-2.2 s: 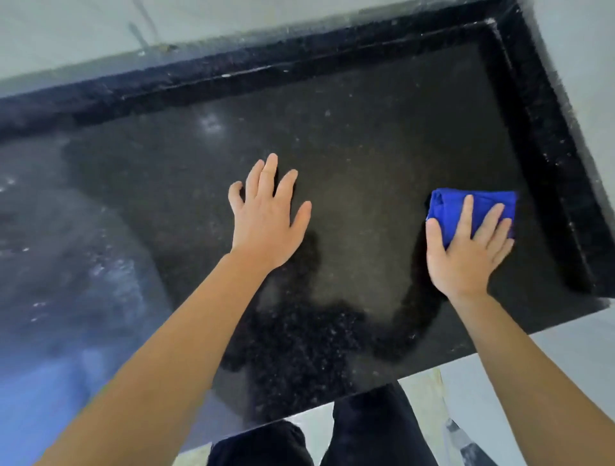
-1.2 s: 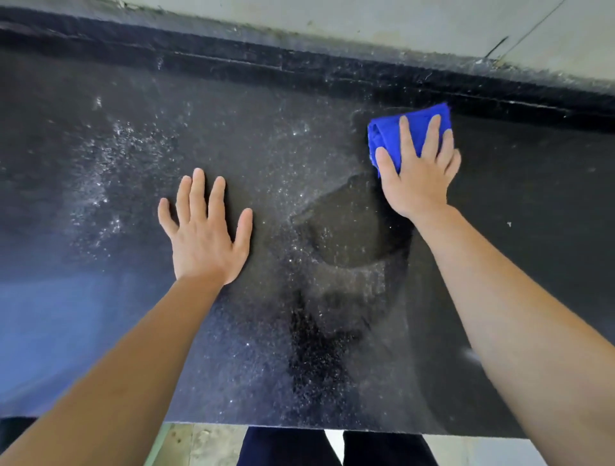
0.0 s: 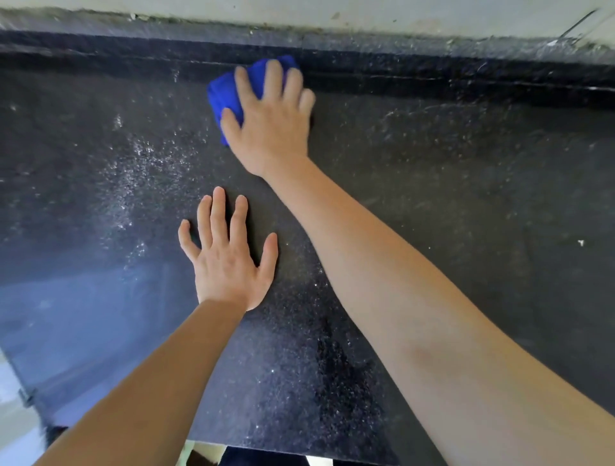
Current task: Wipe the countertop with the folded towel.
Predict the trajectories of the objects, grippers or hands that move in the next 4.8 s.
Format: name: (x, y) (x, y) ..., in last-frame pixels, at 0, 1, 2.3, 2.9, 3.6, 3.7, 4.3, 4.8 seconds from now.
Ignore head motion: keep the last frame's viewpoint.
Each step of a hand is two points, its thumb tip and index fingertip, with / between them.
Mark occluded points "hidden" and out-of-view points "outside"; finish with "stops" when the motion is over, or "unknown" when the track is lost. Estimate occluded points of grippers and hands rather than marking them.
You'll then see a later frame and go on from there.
folded blue towel: (254, 98) (297, 121) (448, 311) (445, 433) (240, 388) (198, 375) (339, 331) (216, 238)
left hand: (267, 234)/(235, 202) (263, 230)/(235, 199) (334, 357)/(321, 315) (334, 364)/(325, 321) (184, 362)/(164, 327) (142, 375)/(116, 344) (156, 349)/(125, 320) (151, 347)/(123, 319)
right hand: (232, 112)/(250, 73) (281, 142)/(287, 104) (430, 336)/(439, 291) (421, 465)/(433, 417) (222, 432)/(217, 382) (173, 420)/(170, 369) (319, 363)/(328, 311) (212, 272)/(212, 224)

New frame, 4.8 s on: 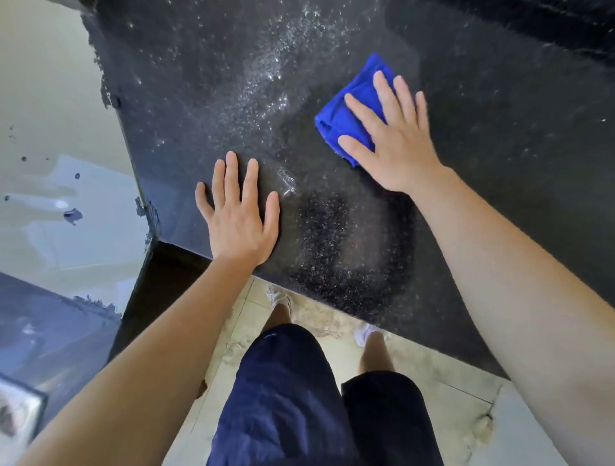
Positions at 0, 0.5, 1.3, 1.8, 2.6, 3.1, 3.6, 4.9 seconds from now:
folded blue towel: (359, 110) (352, 189) (269, 220) (387, 1) outside (503, 25) (307, 155) outside
left hand: (269, 193)/(248, 163) (269, 193)/(248, 163) (210, 71)/(188, 36) (239, 51)/(220, 11) (239, 50)/(220, 12) (241, 50)/(223, 10) (238, 46)/(221, 11) (132, 66)/(94, 34)
right hand: (347, 140)/(354, 99) (333, 221)/(341, 184) (254, 250)/(258, 214) (356, 10)/outside outside (471, 27)/(512, 12) (295, 181)/(302, 148) outside

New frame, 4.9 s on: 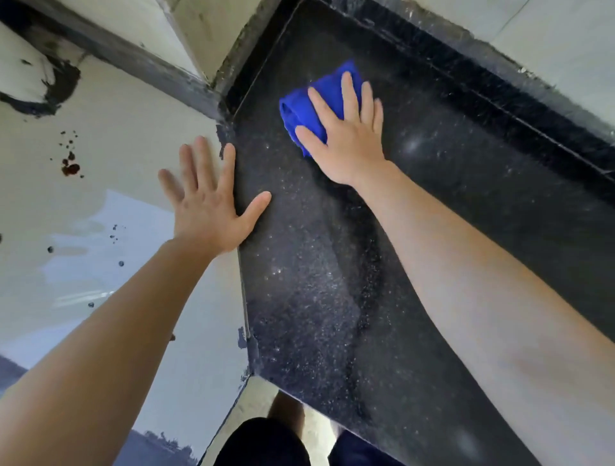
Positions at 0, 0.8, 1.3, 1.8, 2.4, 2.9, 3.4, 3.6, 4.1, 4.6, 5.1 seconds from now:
folded blue towel: (322, 110) (330, 44) (311, 174) (353, 127) (283, 86) (282, 173) (298, 363) (363, 387) (314, 192) (466, 455) (374, 368)
left hand: (265, 192)/(227, 147) (263, 191)/(226, 147) (264, 192)/(227, 148) (266, 193)/(228, 146) (232, 250)/(210, 206) (228, 248)/(210, 206) (220, 302)/(202, 261) (250, 341)/(221, 304) (252, 339)/(224, 302) (252, 343)/(220, 307) (240, 407)/(222, 360)
right hand: (304, 127)/(317, 90) (310, 49)/(324, 18) (300, 203)/(292, 168) (335, 144)/(346, 112) (256, 101)/(268, 67) (273, 196)/(266, 158) (291, 400)/(281, 356) (358, 426)/(342, 378) (299, 216)/(306, 175) outside/(454, 432) (349, 388)/(367, 345)

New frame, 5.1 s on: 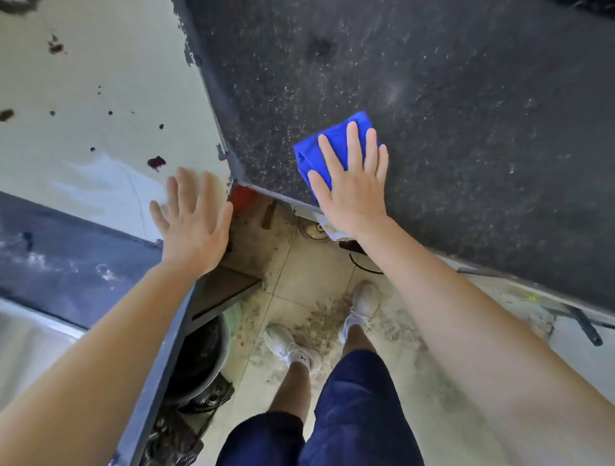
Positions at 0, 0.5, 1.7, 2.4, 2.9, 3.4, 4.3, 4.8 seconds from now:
folded blue towel: (336, 156) (422, 188) (305, 104) (200, 117) (191, 145) (127, 107) (143, 162) (12, 76)
left hand: (226, 203)/(205, 174) (302, 182)/(285, 147) (217, 195)/(178, 167) (99, 165)/(54, 152) (86, 165)/(53, 153) (71, 165)/(52, 152) (43, 180)/(12, 172) (28, 180)/outside
right hand: (316, 173)/(328, 142) (407, 211)/(418, 177) (292, 135)/(294, 105) (188, 138)/(186, 106) (179, 167)/(179, 134) (113, 127)/(108, 96) (139, 188)/(127, 161) (2, 103)/outside

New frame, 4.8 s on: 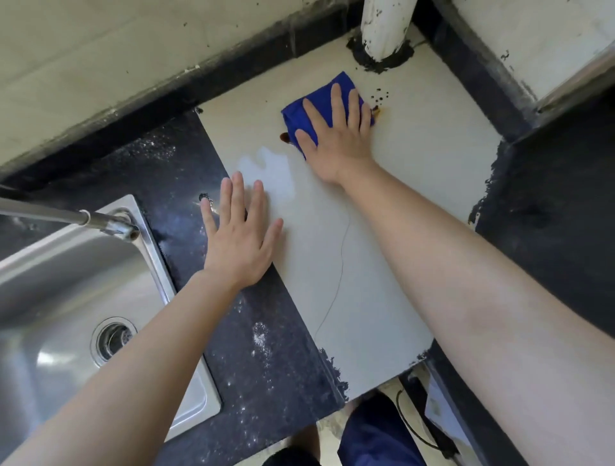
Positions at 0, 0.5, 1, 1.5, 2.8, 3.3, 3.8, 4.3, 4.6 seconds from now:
folded blue towel: (325, 115) (422, 147) (368, 210) (402, 88) (387, 267) (311, 207) (294, 96) (327, 114) (267, 108)
left hand: (275, 216)/(253, 180) (286, 193)/(261, 162) (279, 194)/(261, 164) (280, 196)/(262, 165) (274, 195)/(263, 164) (232, 180)/(204, 151) (253, 198)/(200, 161) stops
right hand: (301, 132)/(312, 102) (400, 154)/(412, 126) (358, 233)/(356, 201) (372, 100)/(387, 74) (372, 291)/(370, 250) (298, 234)/(296, 199) (271, 112)/(283, 81) (313, 131)/(319, 101) (251, 129)/(258, 100)

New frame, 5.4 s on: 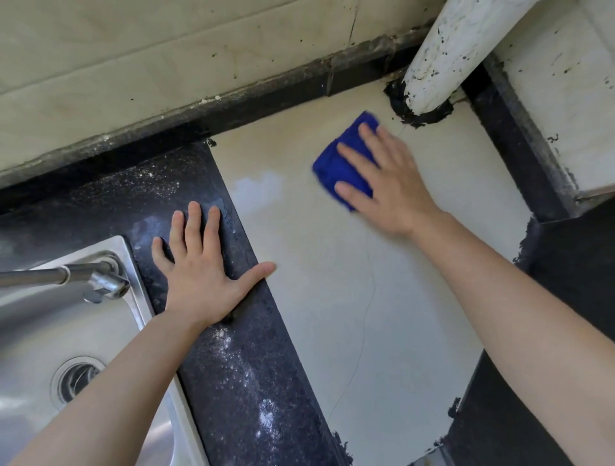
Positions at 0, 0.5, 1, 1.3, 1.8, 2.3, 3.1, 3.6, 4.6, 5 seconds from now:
folded blue towel: (354, 161) (303, 169) (264, 155) (331, 265) (258, 164) (365, 382) outside (204, 298) (257, 441) (227, 394)
left hand: (271, 259)/(210, 207) (270, 260)/(210, 208) (269, 259)/(207, 206) (265, 274)/(210, 209) (263, 377)/(208, 298) (262, 370)/(207, 296) (166, 455)/(139, 415) (153, 445)/(142, 413) (174, 438)/(137, 406) outside
right hand: (341, 184)/(344, 144) (293, 193)/(290, 155) (245, 176)/(251, 143) (319, 295)/(318, 257) (232, 192)/(236, 157) (352, 413)/(341, 363) outside/(351, 446) (175, 334)/(176, 290) outside/(237, 432) (204, 425)/(203, 376)

